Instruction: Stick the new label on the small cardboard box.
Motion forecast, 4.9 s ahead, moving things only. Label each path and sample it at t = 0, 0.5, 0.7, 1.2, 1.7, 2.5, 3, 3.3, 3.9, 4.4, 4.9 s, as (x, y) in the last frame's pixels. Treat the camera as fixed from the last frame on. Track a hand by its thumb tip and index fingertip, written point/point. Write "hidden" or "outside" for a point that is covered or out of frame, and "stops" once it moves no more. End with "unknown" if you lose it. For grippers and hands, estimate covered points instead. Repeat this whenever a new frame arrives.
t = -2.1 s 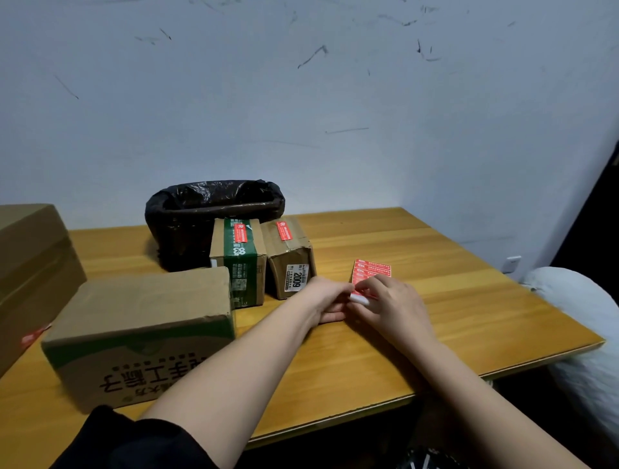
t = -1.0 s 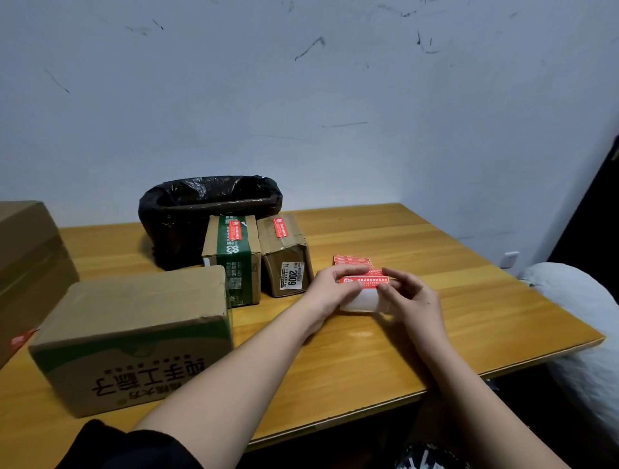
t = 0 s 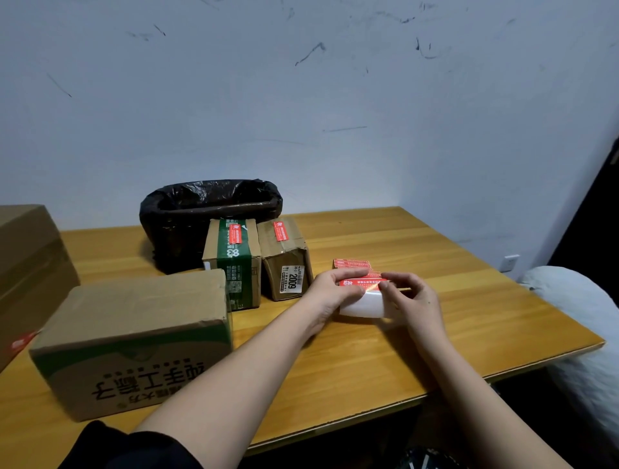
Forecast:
new red label: (364, 284) (363, 285) (364, 287) (365, 289) (374, 272) (378, 271) (379, 251) (354, 211) (206, 180) (133, 226) (136, 279)
left hand: (366, 293)/(372, 272) (371, 300)/(374, 277) (368, 302)/(373, 279) (368, 316)/(363, 286) (367, 320)/(356, 288) (347, 312)/(343, 286) (348, 241)/(346, 240) (330, 188)/(324, 195) (174, 163)/(165, 159) (99, 211)/(97, 224) (106, 254)/(98, 268)
right hand: (380, 283)/(381, 277) (380, 282)/(382, 279) (380, 283)/(381, 280) (381, 278)/(381, 275) (394, 263)/(393, 261) (398, 264)/(399, 261) (403, 245)/(404, 242) (379, 205)/(379, 202) (235, 169)/(234, 164) (166, 210)/(164, 208) (168, 263)/(167, 270)

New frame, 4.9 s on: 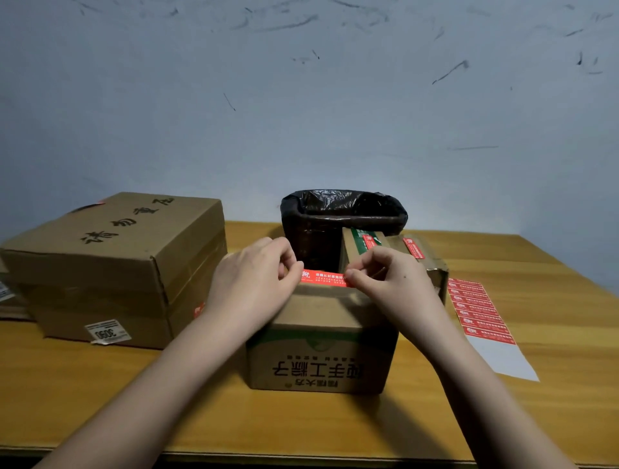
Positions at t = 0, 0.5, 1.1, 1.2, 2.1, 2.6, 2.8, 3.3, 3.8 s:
new red label: (323, 278) (320, 289) (317, 292) (317, 293) (316, 294) (315, 295) (315, 295) (315, 298) (319, 299)
left hand: (303, 253)/(295, 264) (304, 262)/(295, 268) (306, 263)/(297, 259) (304, 263)/(296, 259) (297, 267)/(287, 273) (292, 265)/(286, 271) (291, 264)/(287, 269) (310, 320)/(323, 264) (306, 323)/(302, 265)
right hand: (346, 268)/(351, 275) (336, 276)/(338, 281) (331, 278)/(335, 283) (331, 279)/(334, 283) (333, 278)/(335, 282) (334, 275)/(335, 277) (343, 269)/(341, 267) (330, 327)/(313, 273) (347, 325)/(337, 274)

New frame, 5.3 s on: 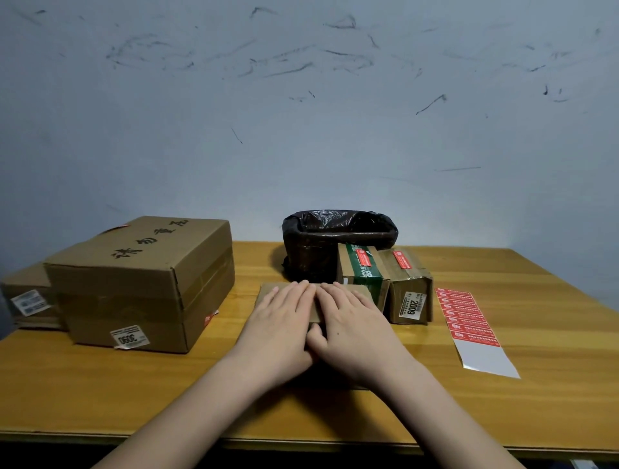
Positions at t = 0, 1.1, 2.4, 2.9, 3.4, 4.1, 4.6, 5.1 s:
new red label: hidden (311, 297) hidden hidden hidden (268, 228) (284, 243) (299, 249)
small cardboard box with green print: (314, 334) (314, 333) (285, 264) (273, 279) (257, 264) (263, 262) (283, 271) (299, 278)
left hand: (313, 328)/(319, 271) (269, 305)/(261, 289) (224, 278)/(221, 248) (209, 275)/(228, 273) (245, 299)/(199, 280) (287, 312)/(211, 260) (284, 297)/(250, 248) (295, 298)/(276, 254)
right hand: (317, 322)/(310, 277) (353, 304)/(374, 283) (348, 236)/(336, 244) (330, 255)/(323, 247) (316, 236)/(322, 226) (258, 260)/(295, 234) (292, 263)/(311, 242) (298, 268)/(317, 251)

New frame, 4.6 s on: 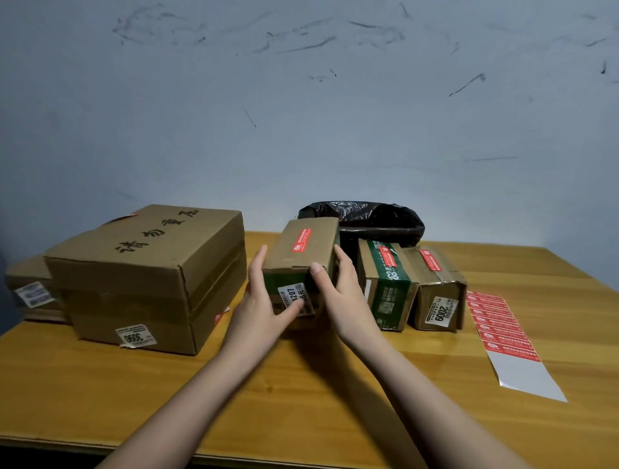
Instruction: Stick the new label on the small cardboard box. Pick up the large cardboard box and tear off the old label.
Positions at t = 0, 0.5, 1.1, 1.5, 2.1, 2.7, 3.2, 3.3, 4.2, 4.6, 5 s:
new red label: (302, 240) (318, 246) (322, 249) (324, 251) stops
small cardboard box with green print: (301, 271) (318, 279) (322, 280) stops
left hand: (301, 300)/(265, 245) (314, 300)/(293, 251) (321, 300)/(299, 252) (323, 304)/(300, 256) (323, 303)/(301, 251) (313, 303)/(294, 252) (283, 247)/(285, 229) (279, 244)/(277, 227) (135, 223)/(71, 207) (105, 235)/(30, 246) (100, 237)/(35, 253)
right hand: (312, 263)/(332, 239) (319, 269)/(339, 249) (319, 278)/(345, 252) (322, 281)/(346, 251) (321, 282)/(346, 257) (323, 280)/(346, 264) (328, 250)/(336, 235) (324, 243)/(328, 229) (211, 213)/(239, 203) (221, 215)/(252, 216) (225, 216)/(243, 223)

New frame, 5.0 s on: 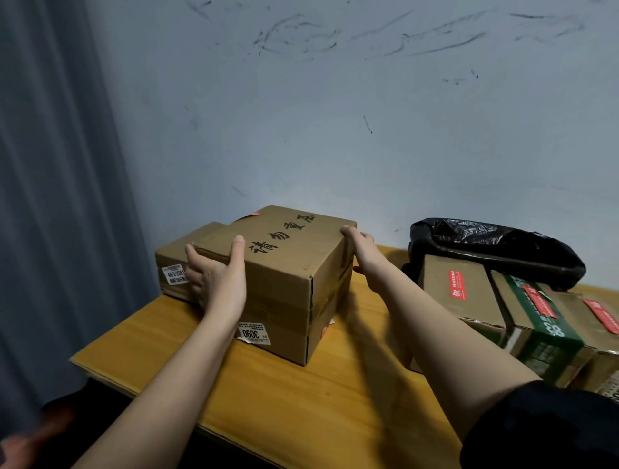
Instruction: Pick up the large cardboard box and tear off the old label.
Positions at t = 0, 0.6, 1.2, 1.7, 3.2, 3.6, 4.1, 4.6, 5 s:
large cardboard box with black characters: (278, 280) (291, 271) (295, 266) (311, 285) (315, 302) (323, 304) (318, 306) stops
old red label with curled edge: (251, 215) (260, 195) (286, 171) (340, 193) (349, 280) (354, 288) (350, 294) (346, 291) (335, 291)
left hand: (238, 235)/(186, 242) (225, 218)/(181, 225) (243, 217)/(191, 192) (255, 229)/(226, 180) (303, 316)/(265, 266) (308, 324)/(274, 276) (301, 328)/(267, 280) (297, 326)/(266, 280) (295, 321)/(265, 280)
right hand: (343, 226)/(355, 234) (368, 202)/(383, 203) (384, 227)/(387, 240) (382, 239)/(377, 251) (405, 263)/(383, 271) (412, 265)/(416, 244) (394, 271)/(380, 255) (344, 284)/(337, 277) (327, 282)/(330, 282)

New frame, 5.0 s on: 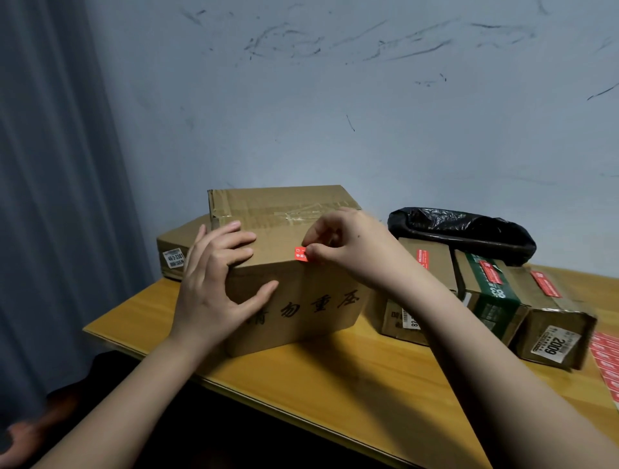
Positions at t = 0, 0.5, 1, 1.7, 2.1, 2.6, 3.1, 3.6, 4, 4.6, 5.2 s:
old red label with curled edge: (308, 254) (319, 258) (320, 257) (319, 249) (319, 249) (319, 249) (318, 246) (316, 246) (316, 246) (317, 246) (319, 240)
left hand: (276, 279)/(251, 245) (279, 274)/(252, 247) (277, 272)/(262, 245) (285, 265)/(276, 238) (286, 265)/(278, 235) stops
right hand: (301, 246)/(303, 246) (302, 245)/(301, 246) (303, 241)/(301, 245) (362, 260)/(354, 243) (339, 255)/(355, 234) (337, 245)/(355, 233) (342, 243)/(356, 236) (355, 257)/(353, 266) (344, 260)/(330, 261) (335, 249)/(333, 255) (340, 235)/(340, 243)

